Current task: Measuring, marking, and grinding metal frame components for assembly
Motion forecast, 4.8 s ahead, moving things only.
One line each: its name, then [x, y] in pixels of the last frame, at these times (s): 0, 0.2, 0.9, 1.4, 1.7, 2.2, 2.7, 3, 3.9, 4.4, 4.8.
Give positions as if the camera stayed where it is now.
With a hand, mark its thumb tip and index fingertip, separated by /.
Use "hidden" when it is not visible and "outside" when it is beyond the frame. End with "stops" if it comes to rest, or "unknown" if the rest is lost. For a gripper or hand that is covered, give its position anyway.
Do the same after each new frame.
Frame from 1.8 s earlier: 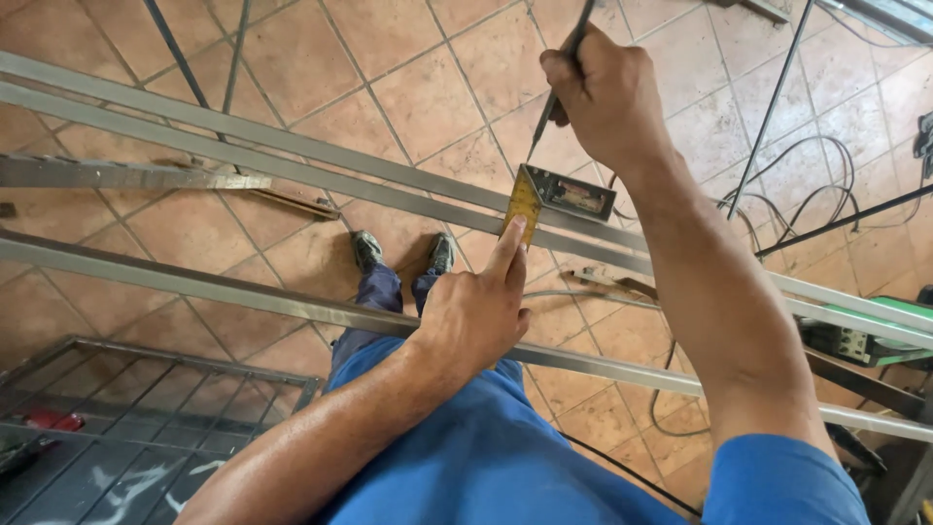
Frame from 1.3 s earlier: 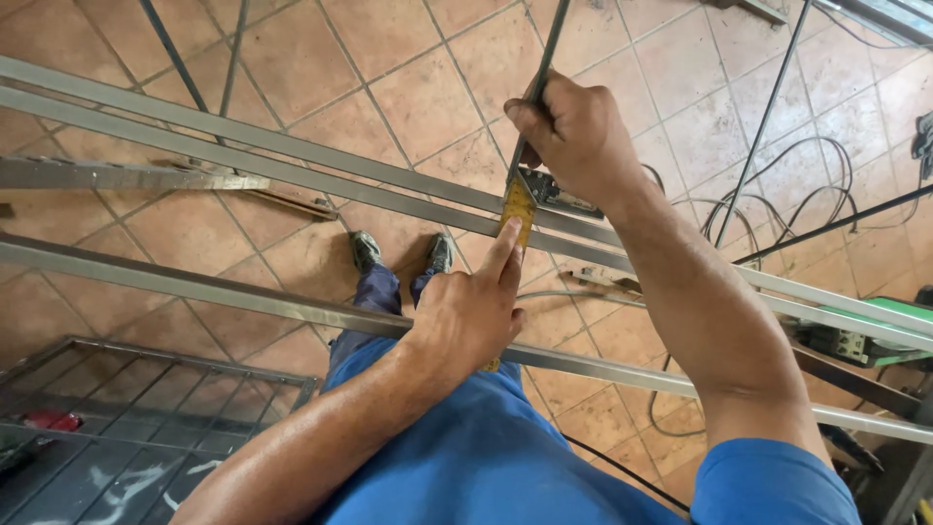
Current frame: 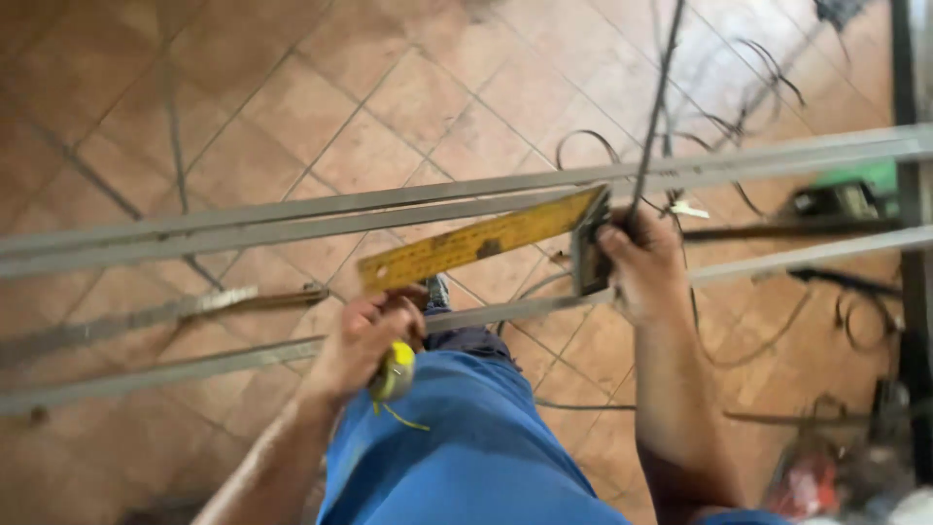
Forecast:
yellow try square: [503, 236] [474, 311] [762, 508] outside outside outside outside outside outside outside hidden
thin metal scribing rod: [655, 117] [648, 228] outside outside outside outside outside outside outside outside hidden
yellow tape measure: [394, 370] [473, 399] outside outside outside outside outside outside outside stops
left hand: [420, 308]/[427, 311] [524, 360]/[498, 370] outside outside outside outside outside outside outside outside outside
right hand: [599, 233]/[600, 222] [581, 325]/[586, 315] outside outside outside outside outside outside outside outside outside

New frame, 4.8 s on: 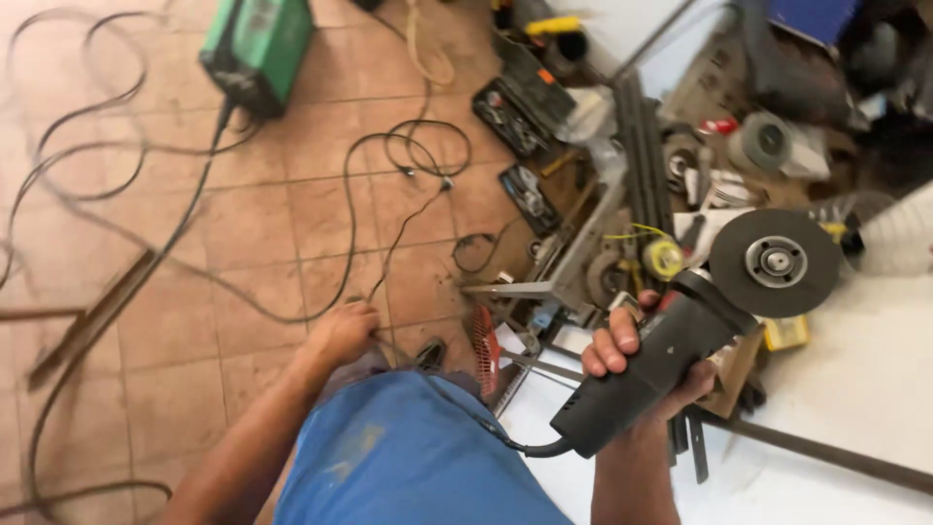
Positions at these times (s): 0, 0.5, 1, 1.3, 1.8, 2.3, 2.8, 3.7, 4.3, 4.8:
black angle grinder: [671, 343] outside outside outside outside outside outside outside outside outside
left hand: [379, 336]/[376, 331] outside unknown
right hand: [704, 365]/[645, 302] outside outside outside unknown

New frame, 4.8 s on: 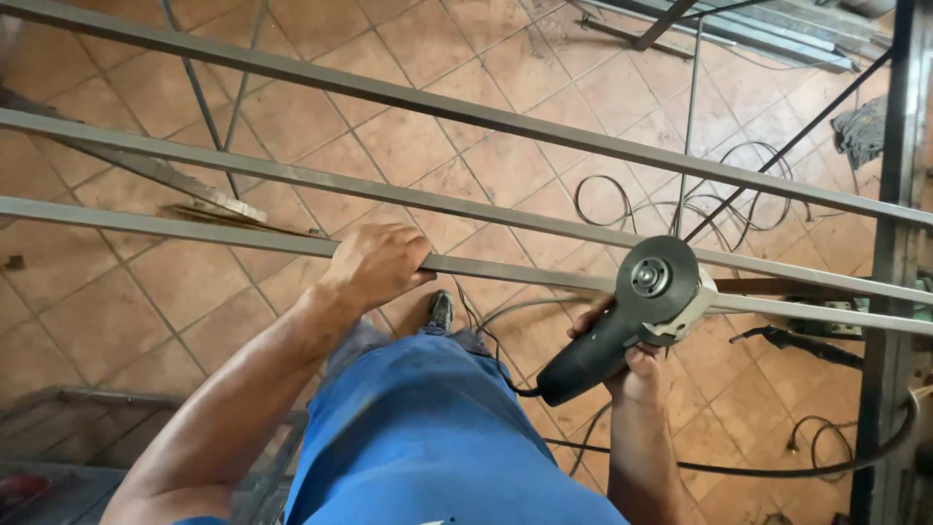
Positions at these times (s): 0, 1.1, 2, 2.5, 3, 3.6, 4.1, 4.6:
black angle grinder: [620, 332] [488, 394] [426, 359] [428, 346] [428, 339] [426, 337] [425, 336] [438, 350]
long square steel tube: [466, 267] [382, 271] stops
left hand: [434, 279]/[416, 260] [486, 524]/[502, 468] [382, 455]/[407, 380] [393, 469]/[413, 377] [389, 467]/[411, 372] [389, 466]/[410, 371] [388, 464]/[409, 370] [386, 370]/[366, 249]
right hand: [632, 349]/[599, 306] [490, 409]/[511, 369] [423, 403]/[451, 331] [422, 389]/[457, 320] [423, 385]/[458, 316] [424, 386]/[450, 315] [424, 385]/[456, 312] [424, 398]/[456, 324]

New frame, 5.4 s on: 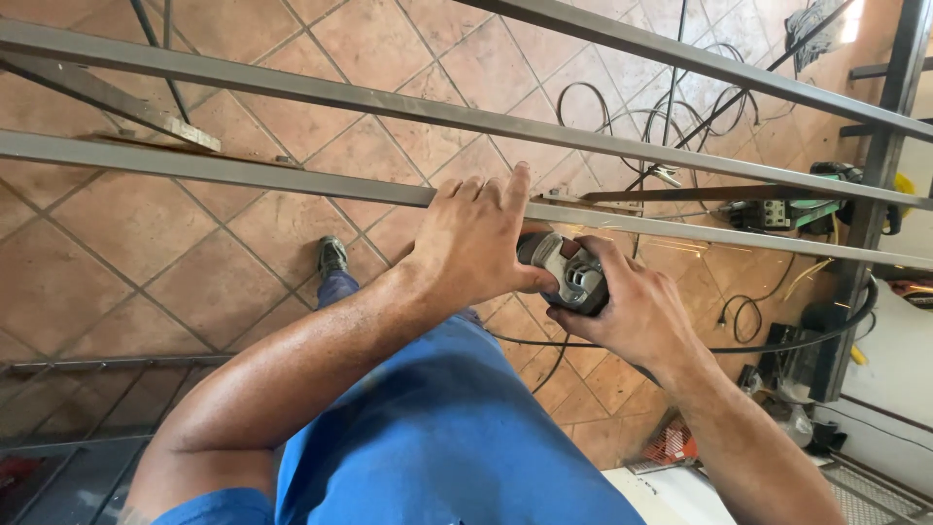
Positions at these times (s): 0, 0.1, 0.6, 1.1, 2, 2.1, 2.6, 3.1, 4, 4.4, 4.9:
left hand: [556, 293]/[520, 168] [558, 291]/[520, 166] [555, 290]/[517, 166] [555, 290]/[516, 166] [554, 289]/[509, 174] [553, 289]/[509, 174] [552, 280]/[507, 169] [551, 278]/[505, 171] [544, 279]/[505, 169] stops

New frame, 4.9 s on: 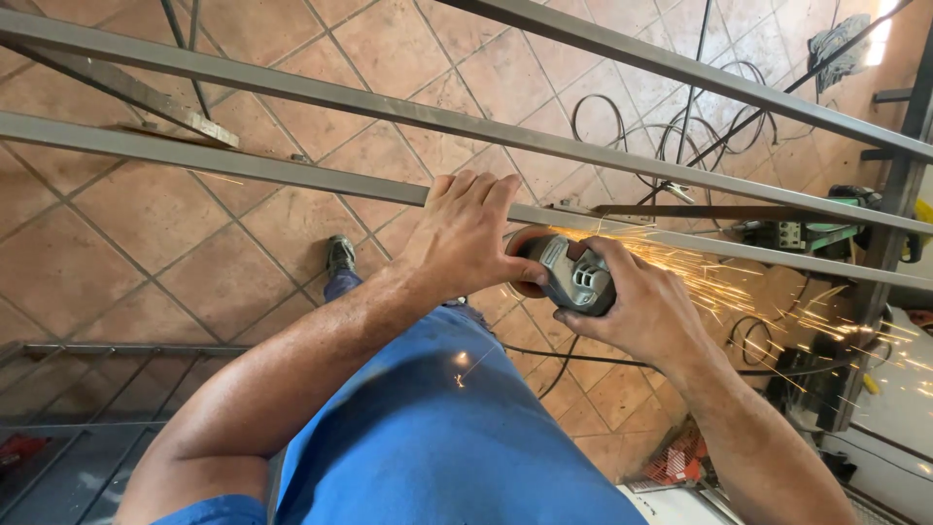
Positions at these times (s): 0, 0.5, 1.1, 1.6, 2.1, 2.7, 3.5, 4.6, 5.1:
black angle grinder: [573, 273] [574, 270] [575, 270] [576, 287] [578, 374] [727, 451] outside outside outside
left hand: [547, 286]/[514, 182] [548, 284]/[514, 183] [549, 281]/[516, 185] [540, 293]/[519, 185] [550, 378]/[569, 345] [679, 480]/[684, 447] outside outside outside
right hand: [566, 323]/[584, 243] [566, 324]/[587, 243] [565, 322]/[585, 244] [571, 333]/[588, 256] [545, 382]/[579, 305] [719, 434]/[768, 436] outside outside outside

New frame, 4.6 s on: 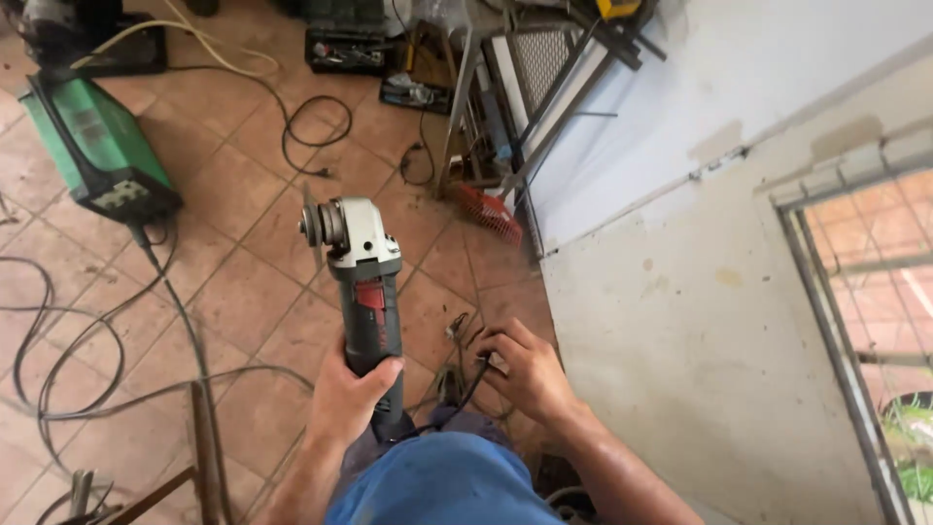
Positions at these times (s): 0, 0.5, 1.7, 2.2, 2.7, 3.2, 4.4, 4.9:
black angle grinder: [367, 306] [334, 4] outside outside outside stops
left hand: [397, 362]/[384, 346] [347, 86]/[322, 64] outside outside outside outside outside outside
right hand: [481, 360]/[477, 349] [397, 146]/[401, 126] outside outside outside outside outside outside

